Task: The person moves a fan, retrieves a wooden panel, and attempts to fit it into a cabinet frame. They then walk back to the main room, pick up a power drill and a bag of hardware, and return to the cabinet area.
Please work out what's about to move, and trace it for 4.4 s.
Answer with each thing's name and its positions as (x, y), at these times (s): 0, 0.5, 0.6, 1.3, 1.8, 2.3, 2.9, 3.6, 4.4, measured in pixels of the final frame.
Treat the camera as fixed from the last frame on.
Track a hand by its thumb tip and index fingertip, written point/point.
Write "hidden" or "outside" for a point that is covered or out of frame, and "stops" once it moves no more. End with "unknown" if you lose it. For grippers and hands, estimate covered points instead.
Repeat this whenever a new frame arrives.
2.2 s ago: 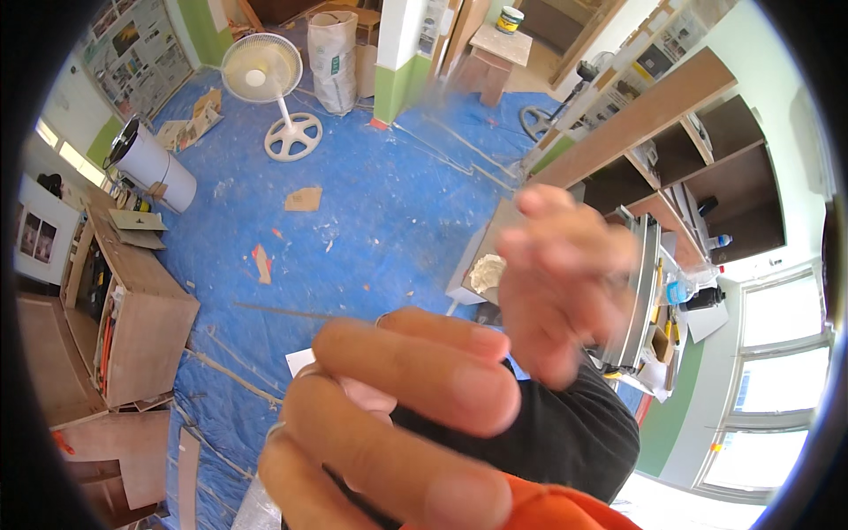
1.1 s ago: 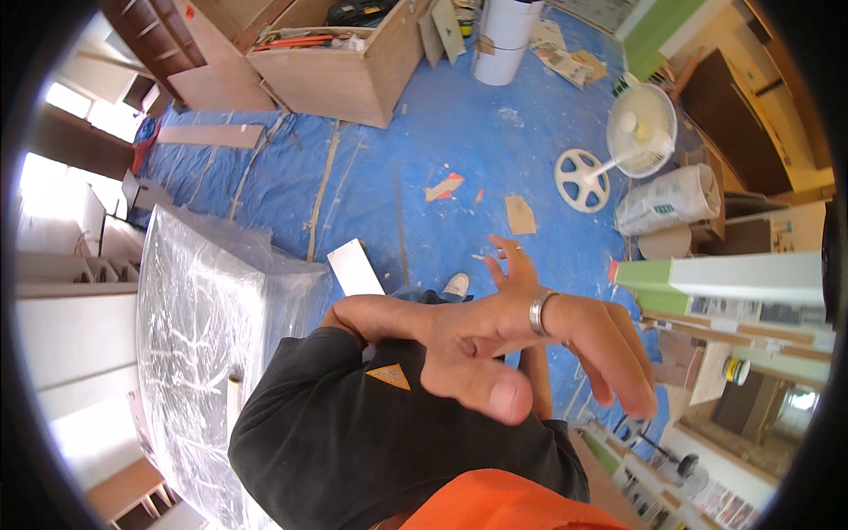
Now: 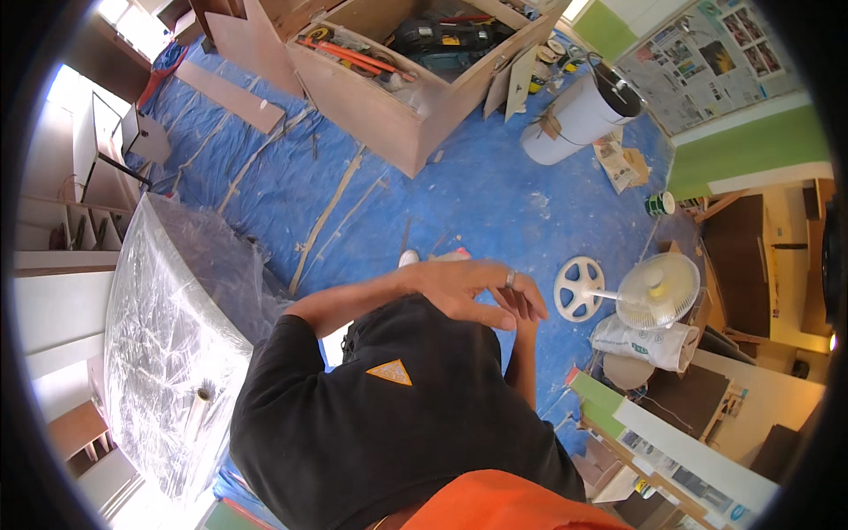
left hand: (513, 327)/(540, 316) (443, 199)/(455, 189) (438, 181)/(449, 173) (441, 40)/(445, 40) (493, 43)/(494, 43) (500, 6)/(496, 8) outside (499, 1)/(494, 2) (492, 1)/(485, 4)
right hand: (490, 288)/(492, 269) (437, 220)/(425, 211) (427, 212)/(417, 198) (478, 96)/(475, 87) (527, 45)/(527, 42) (508, 16)/(511, 9) (530, 6)/(532, 5) (515, 14)/(514, 8) (520, 20)/(518, 15)

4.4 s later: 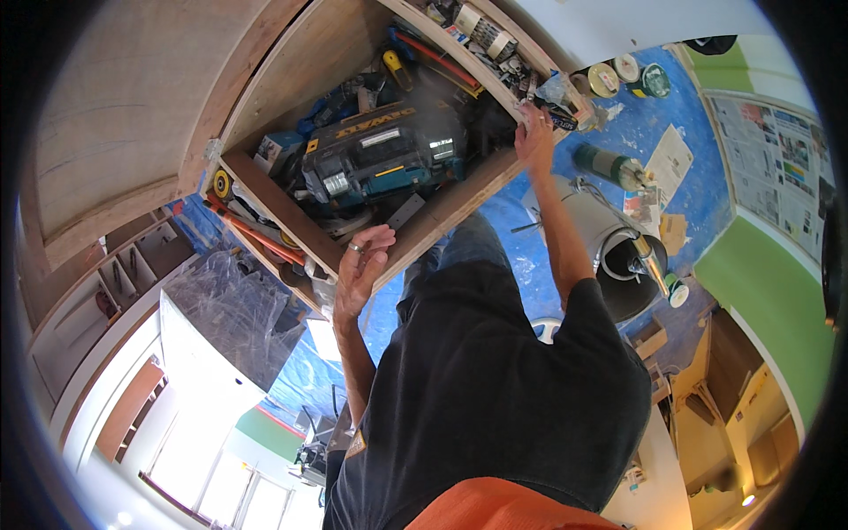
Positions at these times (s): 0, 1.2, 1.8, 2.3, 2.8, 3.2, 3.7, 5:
left hand: (385, 254)/(385, 228) (400, 239)/(403, 214) (401, 224)/(403, 198) (401, 213)/(404, 187) (404, 213)/(408, 189) (414, 231)/(411, 205) (342, 372)/(328, 350) (363, 474)/(360, 471)
right hand: (524, 122)/(524, 109) (511, 145)/(510, 141) (509, 143)/(509, 140) (510, 144)/(509, 140) (510, 144)/(508, 140) (513, 134)/(509, 129) (406, 142)/(408, 130) (333, 365)/(335, 360)

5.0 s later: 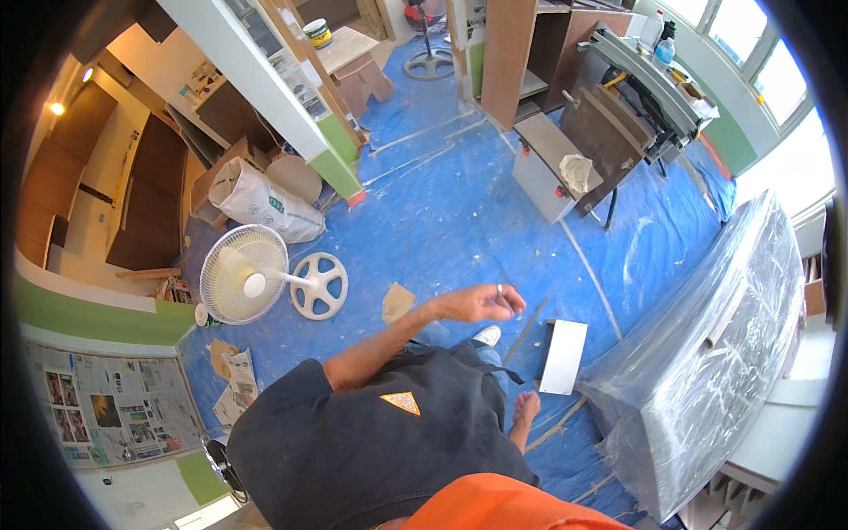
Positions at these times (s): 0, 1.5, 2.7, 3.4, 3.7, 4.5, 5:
left hand: (505, 316)/(520, 307) (611, 313)/(615, 324) outside outside outside outside outside
right hand: (532, 392)/(531, 391) (483, 391)/(480, 387) (473, 484)/(475, 484) outside outside outside outside

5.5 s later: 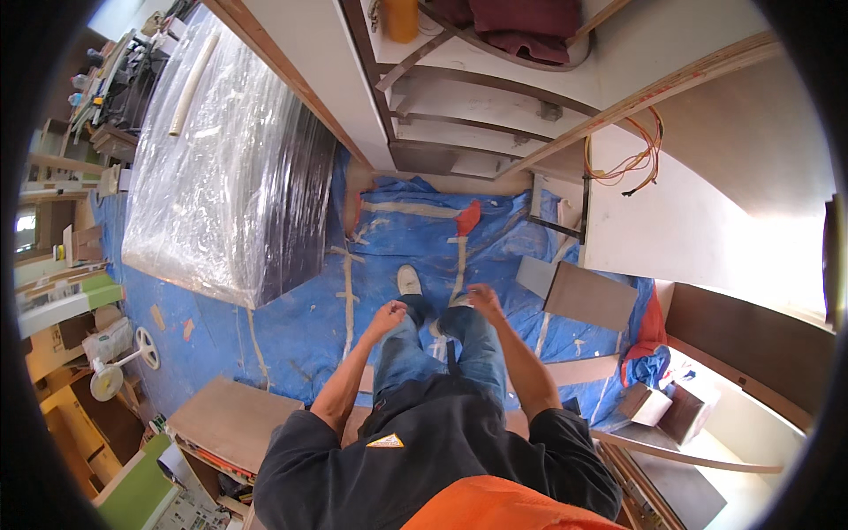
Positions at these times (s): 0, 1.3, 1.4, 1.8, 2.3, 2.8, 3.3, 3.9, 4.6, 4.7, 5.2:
small gray-brown wooden panel: (424, 158) (416, 156) (412, 156) (410, 171) (411, 177) (426, 171) (426, 171) (426, 171) hidden hidden hidden
left hand: (403, 311)/(405, 308) (411, 337)/(411, 335) (409, 337)/(408, 335) (405, 332)/(405, 329) (398, 333)/(399, 330) (395, 312)/(396, 308) (423, 277)/(424, 273) (481, 323)/(480, 314) (604, 318)/(599, 315) (616, 313)/(611, 310) (655, 310)/(651, 308)
right hand: (468, 295)/(467, 289) (446, 156)/(457, 152) (443, 159)/(454, 151) (427, 203)/(435, 197) (417, 206)/(426, 199) (463, 264)/(471, 255) (459, 403)/(460, 404) (601, 378)/(599, 372) (599, 401)/(594, 398) (609, 406)/(604, 402) (621, 403)/(616, 399)

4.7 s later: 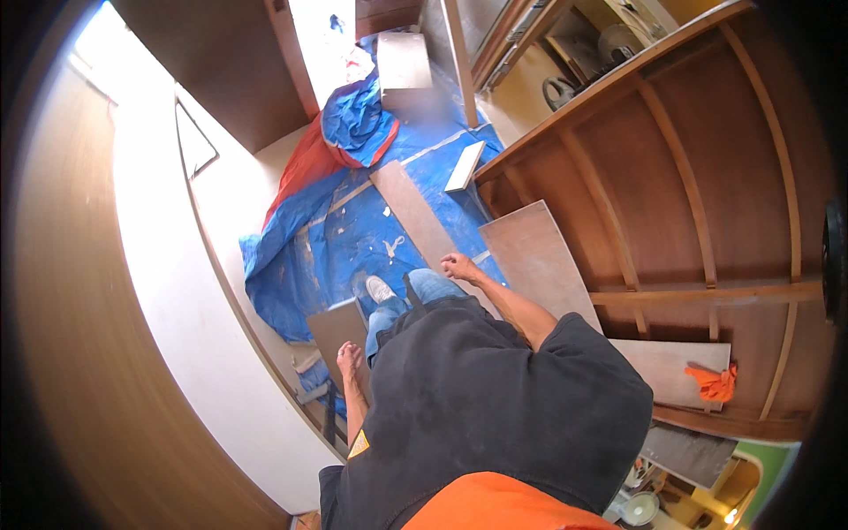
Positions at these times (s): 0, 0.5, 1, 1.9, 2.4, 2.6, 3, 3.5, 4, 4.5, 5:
left hand: (346, 344)/(347, 340) (300, 272)/(303, 270) (294, 192)/(297, 194) (302, 126)/(305, 127) (301, 148)/(305, 149) (300, 150)/(304, 151) (299, 132)/(303, 137) stops
right hand: (441, 264)/(440, 262) (426, 213)/(424, 217) (428, 147)/(428, 150) (407, 173)/(406, 177) (405, 156)/(406, 160) (403, 151)/(404, 155) (400, 159)/(401, 162) (401, 159)/(402, 163) (399, 153)/(401, 158) stops

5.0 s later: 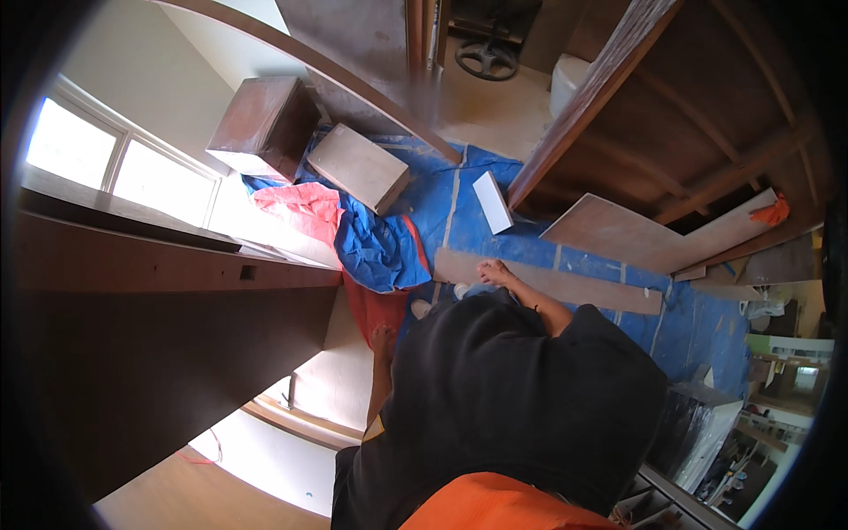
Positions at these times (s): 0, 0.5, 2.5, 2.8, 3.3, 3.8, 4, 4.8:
gray metal pedestal fan: (493, 33) (493, 33) (493, 33) (493, 33) (493, 33) (493, 33) (493, 33) outside
left hand: (385, 325)/(386, 321) (379, 323)/(380, 318) (433, 104)/(432, 110) (461, 74)/(461, 78) (485, 18)/(485, 23) outside outside outside
right hand: (476, 269)/(477, 269) (481, 273)/(481, 272) (522, 148)/(521, 150) (535, 102)/(534, 107) (538, 41)/(537, 45) (529, 16)/(527, 20) outside outside

